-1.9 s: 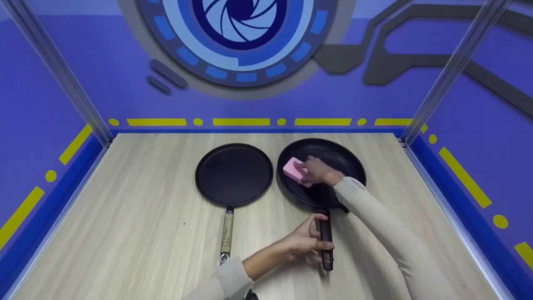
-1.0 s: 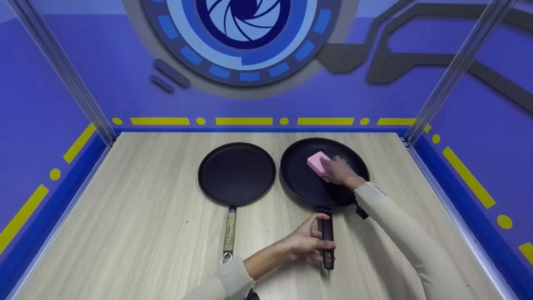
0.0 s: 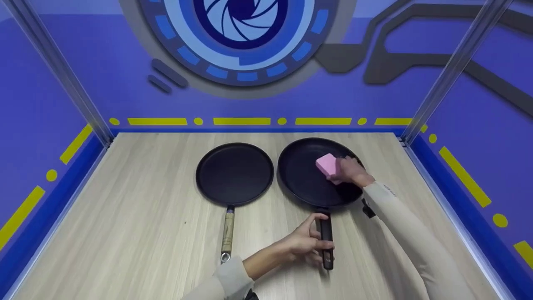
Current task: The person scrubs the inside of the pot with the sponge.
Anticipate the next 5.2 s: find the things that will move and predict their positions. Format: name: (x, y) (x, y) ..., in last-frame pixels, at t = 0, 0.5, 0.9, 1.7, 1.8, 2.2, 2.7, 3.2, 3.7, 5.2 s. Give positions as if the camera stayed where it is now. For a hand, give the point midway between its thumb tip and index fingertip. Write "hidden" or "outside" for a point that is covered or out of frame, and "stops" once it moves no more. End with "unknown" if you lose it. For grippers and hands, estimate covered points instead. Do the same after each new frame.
pink sponge: (328, 166) (304, 183) (335, 166) (299, 183) (300, 183) (329, 168) (321, 186) (294, 171) (294, 173) (351, 164)
right hand: (335, 175) (314, 189) (343, 177) (307, 192) (305, 188) (331, 175) (323, 191) (296, 177) (297, 180) (357, 162)

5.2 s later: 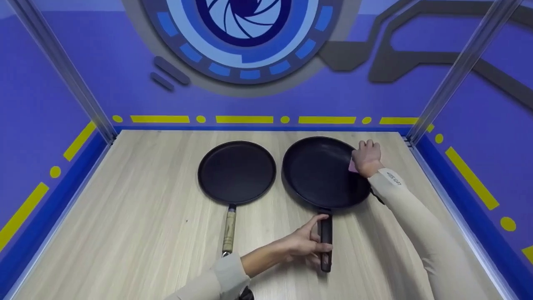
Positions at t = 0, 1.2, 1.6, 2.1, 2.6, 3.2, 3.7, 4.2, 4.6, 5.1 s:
pink sponge: (355, 164) (307, 156) (301, 176) (325, 197) (363, 192) (353, 164) (332, 161) (303, 168) (311, 189) (339, 170)
right hand: (361, 162) (310, 160) (298, 175) (325, 200) (363, 197) (359, 171) (335, 163) (304, 172) (321, 197) (345, 179)

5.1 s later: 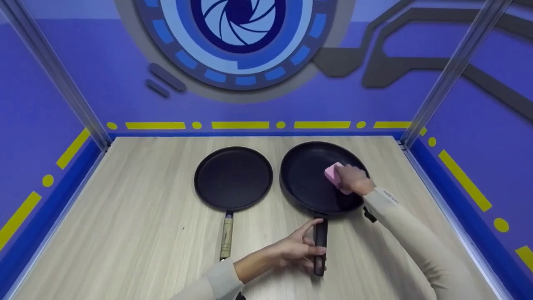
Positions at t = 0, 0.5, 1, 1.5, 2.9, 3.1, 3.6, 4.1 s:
pink sponge: (335, 174) (320, 163) (298, 179) (318, 197) (305, 164) (301, 166) (320, 162) (300, 178)
right hand: (341, 183) (321, 168) (302, 188) (324, 204) (308, 166) (308, 171) (328, 170) (305, 181)

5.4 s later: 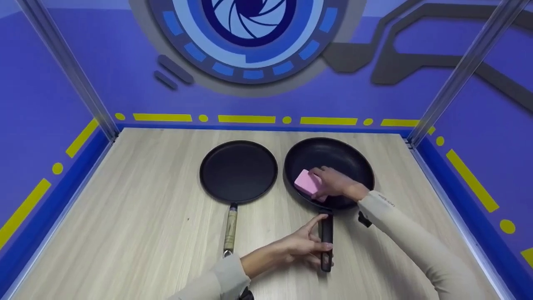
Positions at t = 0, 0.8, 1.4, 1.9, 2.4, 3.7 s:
pink sponge: (309, 183) (316, 181) (339, 175) (324, 188) (323, 186) (389, 176)
right hand: (315, 188) (324, 187) (345, 180) (331, 196) (330, 192) (393, 182)

